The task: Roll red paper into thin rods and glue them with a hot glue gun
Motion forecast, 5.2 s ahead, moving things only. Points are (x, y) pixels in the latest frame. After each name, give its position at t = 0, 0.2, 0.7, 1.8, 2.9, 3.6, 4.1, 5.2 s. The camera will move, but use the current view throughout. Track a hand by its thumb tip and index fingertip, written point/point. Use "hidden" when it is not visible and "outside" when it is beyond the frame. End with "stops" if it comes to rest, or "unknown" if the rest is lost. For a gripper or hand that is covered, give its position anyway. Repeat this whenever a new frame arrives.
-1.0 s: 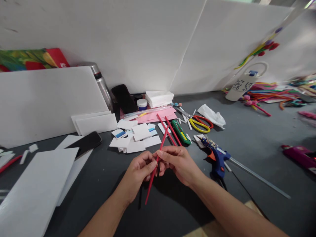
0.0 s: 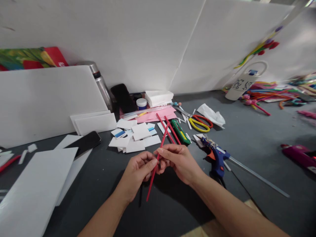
thin red paper rod: (157, 162) (157, 162) (158, 159) (155, 162) (151, 161) (151, 159) (146, 154) (149, 153)
blue hot glue gun: (217, 156) (217, 156) (217, 156) (217, 156) (215, 158) (237, 157) (185, 140) (179, 144)
left hand: (158, 158)/(156, 165) (155, 156)/(151, 159) (158, 159)/(155, 163) (158, 157)/(153, 152) (155, 158)/(152, 152) (154, 155)/(151, 148) (149, 152)/(147, 142) (152, 152)/(151, 141)
right hand: (160, 149)/(156, 154) (160, 148)/(157, 153) (158, 150)/(156, 154) (156, 153)/(155, 157) (197, 146)/(212, 161) (224, 168)/(222, 165) (180, 146)/(175, 153) (172, 151)/(174, 167)

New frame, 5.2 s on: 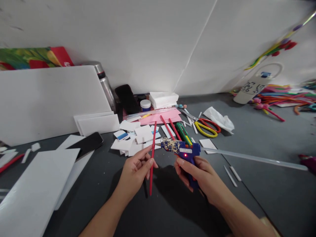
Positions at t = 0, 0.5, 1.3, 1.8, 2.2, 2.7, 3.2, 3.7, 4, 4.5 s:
blue hot glue gun: (187, 152) (187, 152) (188, 154) (186, 154) (185, 155) (185, 156) (184, 157) (191, 154) (224, 147) (224, 162)
left hand: (155, 158)/(154, 146) (155, 159)/(154, 146) (155, 156)/(148, 143) (156, 157)/(150, 152) (155, 157)/(150, 152) (154, 156)/(149, 152) (154, 156)/(149, 151) (154, 154)/(148, 150) (154, 156)/(148, 150) (154, 158)/(151, 152)
right hand: (177, 158)/(180, 176) (177, 158)/(182, 176) (177, 161)/(183, 179) (175, 162)/(182, 178) (175, 162)/(184, 181) (175, 164)/(186, 184) (175, 165)/(188, 188) (181, 161)/(185, 179) (224, 143)/(213, 156) (215, 164)/(219, 172)

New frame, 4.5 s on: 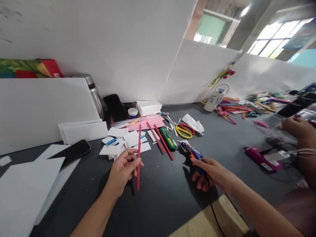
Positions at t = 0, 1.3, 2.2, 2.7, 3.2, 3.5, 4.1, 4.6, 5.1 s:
thin red paper rod: (139, 157) (147, 166) (150, 171) (149, 171) (151, 173) (150, 173) (150, 173) (149, 173) (151, 170)
left hand: (141, 157)/(138, 153) (148, 166)/(148, 163) (150, 172)/(153, 171) (150, 173)/(154, 171) (152, 175)/(156, 174) (151, 175)/(155, 169) (151, 176)/(154, 176) (152, 171)/(156, 166) (154, 171)/(154, 164)
right hand: (189, 158)/(192, 165) (152, 159)/(148, 158) (153, 159)/(151, 162) (154, 156)/(149, 158) (154, 158)/(151, 161) (155, 158)/(152, 162) (154, 158)/(151, 162) (153, 155)/(149, 157) (159, 147)/(153, 150)

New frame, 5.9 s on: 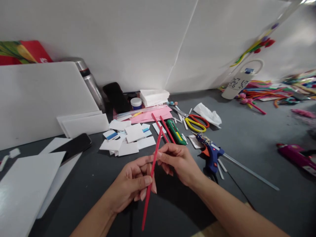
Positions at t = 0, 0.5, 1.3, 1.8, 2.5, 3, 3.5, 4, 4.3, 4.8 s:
thin red paper rod: (152, 174) (151, 172) (152, 171) (152, 167) (151, 165) (150, 165) (150, 164) (149, 165) (149, 168) (149, 170)
left hand: (155, 177)/(160, 158) (153, 172)/(157, 161) (155, 171)/(154, 170) (157, 167)/(154, 170) (155, 166)/(151, 172) (153, 165)/(150, 170) (152, 166)/(150, 171) (152, 166)/(151, 171) (153, 167)/(151, 174) (153, 168)/(151, 174)
right hand: (157, 153)/(158, 157) (161, 152)/(159, 147) (156, 160)/(155, 163) (156, 158)/(155, 159) (154, 160)/(153, 160) (153, 161)/(152, 162) (152, 160)/(152, 162) (153, 161)/(153, 163) (154, 160)/(154, 162) (155, 159)/(154, 160)

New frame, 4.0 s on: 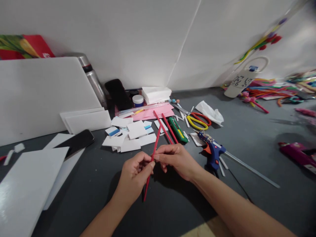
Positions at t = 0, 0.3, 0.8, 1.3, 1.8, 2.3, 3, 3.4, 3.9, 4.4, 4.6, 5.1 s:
thin red paper rod: (152, 161) (152, 164) (151, 166) (152, 167) (154, 167) (151, 169) (152, 171) (152, 171) (154, 173) (153, 173) (151, 175) (153, 172)
left hand: (155, 162)/(153, 167) (155, 163)/(153, 169) (155, 164)/(154, 170) (156, 165)/(155, 171) (162, 167)/(157, 167) (157, 161)/(152, 173) (158, 164)/(153, 174) (158, 162)/(153, 175) (158, 161)/(159, 170) (158, 156)/(155, 168) (158, 155)/(155, 168) (154, 156)/(156, 168)
right hand: (156, 157)/(155, 159) (157, 156)/(157, 158) (157, 155)/(157, 156) (159, 151)/(158, 152) (159, 149)/(159, 152) (157, 153)/(157, 156) (160, 150)/(160, 153) (159, 151)/(160, 155) (161, 149)/(161, 153) (158, 151)/(160, 154) (157, 154)/(158, 156) (160, 150)/(161, 153)

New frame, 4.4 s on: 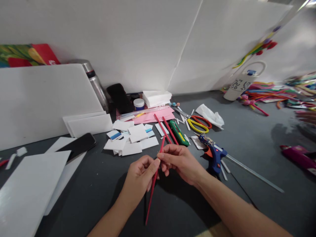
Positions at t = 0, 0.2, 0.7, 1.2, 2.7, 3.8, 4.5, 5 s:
right hand: (159, 154)/(161, 158) (158, 157)/(160, 159) (161, 153)/(162, 156) (161, 153)/(161, 157) (162, 151)/(163, 156) (158, 161)/(160, 164) stops

